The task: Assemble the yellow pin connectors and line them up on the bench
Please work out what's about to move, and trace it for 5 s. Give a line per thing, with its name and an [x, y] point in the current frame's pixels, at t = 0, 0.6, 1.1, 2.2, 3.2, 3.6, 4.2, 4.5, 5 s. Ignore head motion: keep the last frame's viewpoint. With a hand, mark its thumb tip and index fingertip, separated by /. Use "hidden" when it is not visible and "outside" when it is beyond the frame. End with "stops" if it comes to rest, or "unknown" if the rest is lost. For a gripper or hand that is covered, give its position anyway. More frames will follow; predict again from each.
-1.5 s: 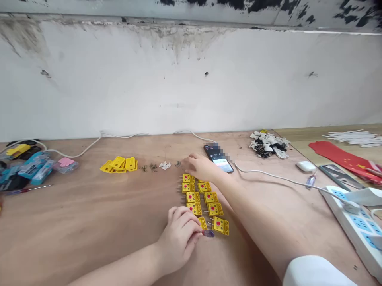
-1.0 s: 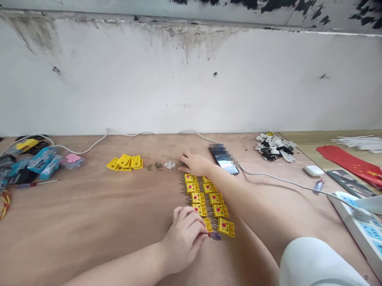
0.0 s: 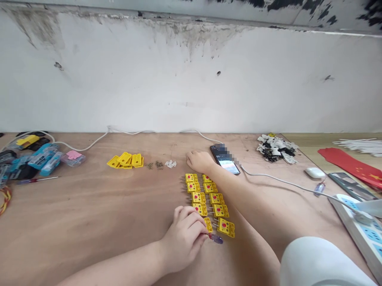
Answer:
right hand: [189, 158]/[190, 158] [190, 159]/[189, 157] [166, 167]/[164, 165] [154, 165]/[154, 160] [163, 163]/[161, 161] [165, 165]/[164, 167] [151, 170]/[149, 165] [147, 169]/[144, 169] [149, 168]/[147, 170]

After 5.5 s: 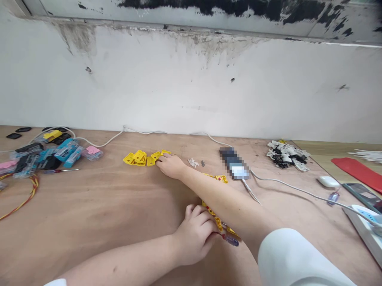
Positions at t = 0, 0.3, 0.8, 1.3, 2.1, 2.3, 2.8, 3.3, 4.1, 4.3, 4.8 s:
small screwdriver with purple handle: [229, 239] [229, 240] [227, 240] [227, 239] [229, 241] [229, 241] [228, 241] [220, 217] [237, 252] [237, 255] [238, 248]
left hand: [217, 234]/[219, 234] [217, 235]/[216, 234] [217, 235]/[216, 234] [217, 235]/[218, 233] [217, 236]/[218, 234] [217, 237]/[219, 234] [217, 238]/[217, 234] [214, 230]/[214, 231] [152, 160]/[145, 156] [153, 151]/[136, 145] [155, 148]/[142, 152]
right hand: [162, 165]/[160, 166] [168, 167]/[168, 169] [167, 157]/[163, 148] [161, 159]/[152, 156] [157, 160]/[148, 157] [158, 157]/[151, 158] [159, 158]/[148, 155] [236, 218]/[206, 205] [228, 248]/[229, 246] [227, 249]/[228, 249] [229, 244]/[230, 243]

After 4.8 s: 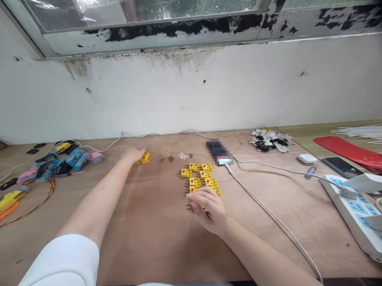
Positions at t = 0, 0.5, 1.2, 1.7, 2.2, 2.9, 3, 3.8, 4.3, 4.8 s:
small screwdriver with purple handle: [199, 203] [200, 203] [199, 196] [198, 195] [197, 195] [199, 193] [199, 193] [198, 193] [198, 193] [199, 190]
left hand: [147, 147]/[138, 153] [153, 149]/[145, 155] [189, 206]/[193, 201] [198, 207]/[196, 199] [196, 206]/[197, 202] [196, 205]/[196, 201] [196, 204]/[197, 199] [195, 202]/[198, 197] [192, 201]/[198, 193] [191, 200]/[198, 193]
right hand: [196, 205]/[189, 198] [196, 202]/[190, 196] [202, 195]/[198, 189] [203, 195]/[198, 189] [204, 195]/[196, 190] [207, 193]/[197, 188] [204, 194]/[198, 189] [201, 192]/[197, 185] [199, 194]/[195, 188] [202, 194]/[197, 186]

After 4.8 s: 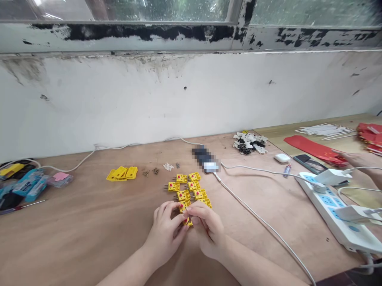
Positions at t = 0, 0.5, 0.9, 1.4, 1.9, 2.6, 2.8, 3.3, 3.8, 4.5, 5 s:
small screwdriver with purple handle: [190, 217] [188, 216] [186, 214] [187, 215] [187, 215] [188, 212] [188, 216] [189, 214] [191, 213] [200, 205] [197, 202]
left hand: [182, 224]/[189, 214] [183, 224]/[189, 215] [182, 225]/[189, 211] [182, 225]/[189, 213] [183, 224]/[189, 213] [183, 223]/[188, 216] [183, 224]/[188, 214] [187, 226]/[189, 217] [188, 226]/[190, 217] [186, 226]/[190, 225] [183, 224]/[187, 224]
right hand: [194, 221]/[187, 215] [196, 221]/[186, 211] [192, 220]/[184, 210] [193, 218]/[186, 210] [192, 219]/[186, 210] [195, 218]/[188, 209] [191, 218]/[187, 210] [193, 215]/[190, 207] [192, 217]/[192, 206] [201, 210]/[203, 202] [198, 209]/[198, 200]

